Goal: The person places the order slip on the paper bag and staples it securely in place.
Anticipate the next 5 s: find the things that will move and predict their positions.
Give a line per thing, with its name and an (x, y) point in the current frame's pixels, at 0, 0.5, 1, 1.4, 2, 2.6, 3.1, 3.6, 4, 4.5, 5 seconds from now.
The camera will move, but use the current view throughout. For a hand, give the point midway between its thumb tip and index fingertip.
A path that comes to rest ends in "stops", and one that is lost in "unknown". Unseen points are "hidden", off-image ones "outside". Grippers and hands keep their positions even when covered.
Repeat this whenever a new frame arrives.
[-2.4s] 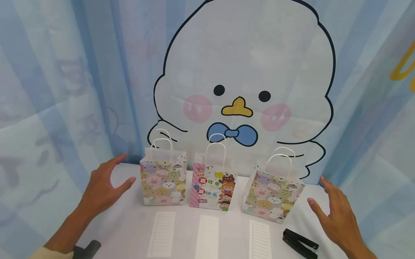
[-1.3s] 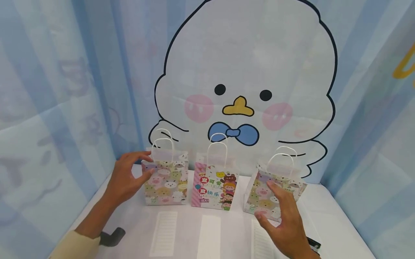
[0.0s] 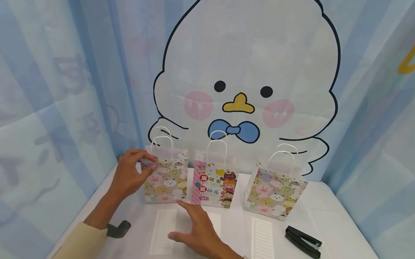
white paper order slip: (163, 232) (163, 232) (162, 232) (162, 231) (163, 223) (165, 189) (162, 181) (162, 180) (163, 175) stops
right hand: (174, 215) (166, 221) (166, 222) (166, 224) (169, 212) (169, 184) (167, 176) (167, 175) (175, 178) (196, 194) (230, 204)

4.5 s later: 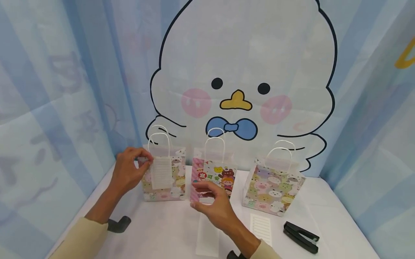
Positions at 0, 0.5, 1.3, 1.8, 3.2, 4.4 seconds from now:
black stapler: (301, 237) (301, 237) (301, 237) (301, 237) (302, 235) (262, 204)
right hand: (194, 192) (228, 201) (271, 211) (287, 219) (300, 237) (261, 207)

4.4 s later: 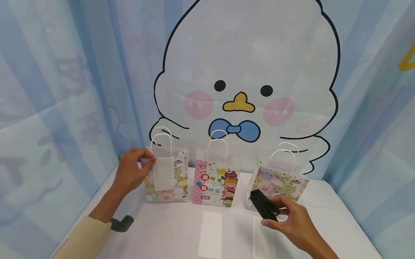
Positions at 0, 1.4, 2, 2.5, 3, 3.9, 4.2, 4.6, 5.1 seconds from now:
black stapler: (265, 206) (207, 177) (186, 166) (168, 152) (159, 148) (163, 151) stops
right hand: (263, 209) (206, 181) (186, 171) (169, 157) (160, 153) (165, 156) stops

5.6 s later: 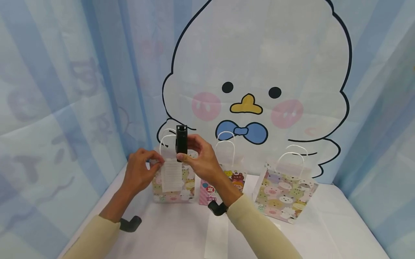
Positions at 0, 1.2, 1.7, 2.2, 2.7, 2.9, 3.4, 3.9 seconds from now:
black stapler: (182, 142) (226, 176) (247, 192) (264, 204) (285, 217) (296, 222) (314, 234) (322, 243)
left hand: (164, 162) (160, 159) (168, 157) (199, 159) (214, 165) (216, 165) stops
right hand: (181, 147) (226, 180) (245, 195) (263, 205) (284, 219) (294, 224) (311, 236) (320, 247)

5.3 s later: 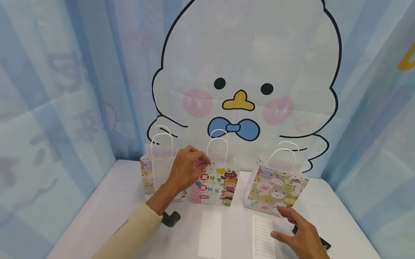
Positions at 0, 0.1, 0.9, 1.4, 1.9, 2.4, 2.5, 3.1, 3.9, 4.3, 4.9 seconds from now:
white paper order slip: (210, 234) (210, 234) (210, 234) (210, 234) (211, 233) (211, 227) (212, 226) (218, 199) (213, 183) (213, 183) (214, 180)
right hand: (273, 217) (268, 217) (229, 219) (215, 225) (212, 229) (215, 222) (216, 222) (220, 201) (217, 183) (217, 182) (224, 186)

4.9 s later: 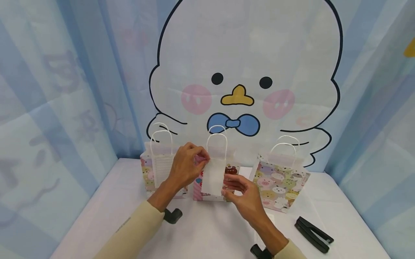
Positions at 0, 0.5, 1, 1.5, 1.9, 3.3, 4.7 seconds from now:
black stapler: (313, 234) (313, 234) (313, 234) (313, 234) (313, 234) (312, 233) (256, 205)
right hand: (224, 182) (245, 192) (270, 203) (291, 212) (303, 220) (313, 238) (257, 208)

